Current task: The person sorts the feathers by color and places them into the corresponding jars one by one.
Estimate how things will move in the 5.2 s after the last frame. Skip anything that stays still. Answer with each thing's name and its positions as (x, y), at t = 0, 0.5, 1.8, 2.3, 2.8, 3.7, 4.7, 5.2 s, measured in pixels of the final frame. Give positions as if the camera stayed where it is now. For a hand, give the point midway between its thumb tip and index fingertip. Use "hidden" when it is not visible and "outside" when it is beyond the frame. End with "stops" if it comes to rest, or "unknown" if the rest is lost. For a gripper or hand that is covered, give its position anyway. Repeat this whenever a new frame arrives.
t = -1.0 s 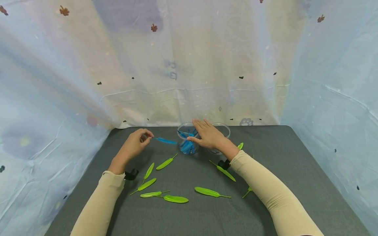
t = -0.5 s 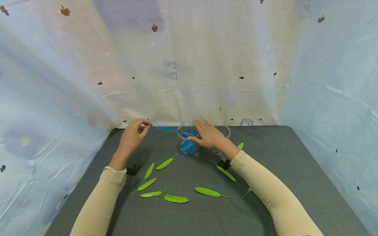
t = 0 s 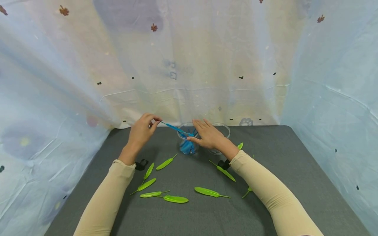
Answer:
left hand: (158, 122) (166, 122) (178, 132) (170, 132) (165, 137) (169, 151) (172, 155) (172, 156)

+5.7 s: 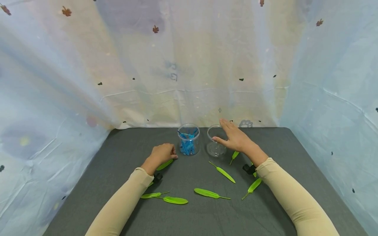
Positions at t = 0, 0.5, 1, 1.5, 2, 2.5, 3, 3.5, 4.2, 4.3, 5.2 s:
green feather: (165, 165) (165, 165) (162, 160) (159, 155) (156, 150) (165, 133) (178, 121) (195, 125) (206, 127) (206, 127) (212, 135)
left hand: (173, 158) (172, 158) (171, 156) (170, 148) (164, 137) (158, 123) (167, 116) (182, 120) (194, 124) (195, 125) (203, 129)

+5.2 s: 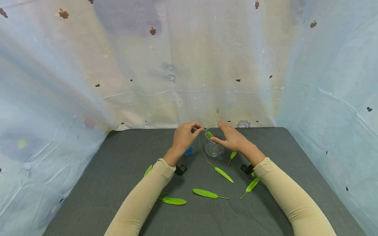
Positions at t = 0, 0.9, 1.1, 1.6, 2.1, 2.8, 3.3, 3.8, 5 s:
green feather: (210, 135) (212, 148) stops
left hand: (201, 130) (194, 130) (190, 129) (176, 132) (165, 143) (153, 159) (141, 170) (133, 182) (128, 194)

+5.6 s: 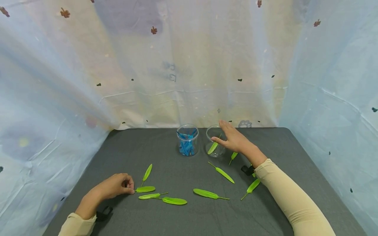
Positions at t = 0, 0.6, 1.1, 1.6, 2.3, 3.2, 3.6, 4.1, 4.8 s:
green feather: (145, 189) (147, 177) (151, 163) (156, 158) (163, 145) (189, 132) (197, 130) (203, 128) (210, 133)
left hand: (130, 193) (133, 185) (138, 171) (142, 156) (147, 142) (173, 128) (183, 125) (191, 124) (200, 127)

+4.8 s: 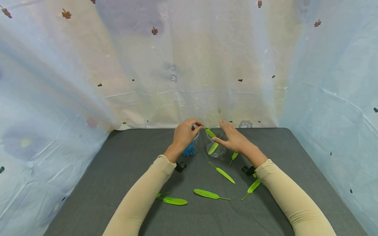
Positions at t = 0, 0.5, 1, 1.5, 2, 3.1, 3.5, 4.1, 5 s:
green feather: (210, 133) (210, 136) (210, 137) (211, 143) (212, 150) stops
left hand: (201, 128) (203, 130) (204, 130) (203, 130) (197, 132) (169, 146) (161, 154) (146, 166) (142, 185)

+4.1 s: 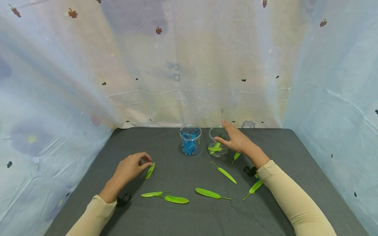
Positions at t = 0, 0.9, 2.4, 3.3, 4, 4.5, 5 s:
green feather: (150, 171) (149, 171) (153, 170) (159, 161) (165, 145) (171, 142) (179, 137)
left hand: (149, 165) (145, 183) (140, 179) (145, 164) (150, 149) (156, 143) (164, 135)

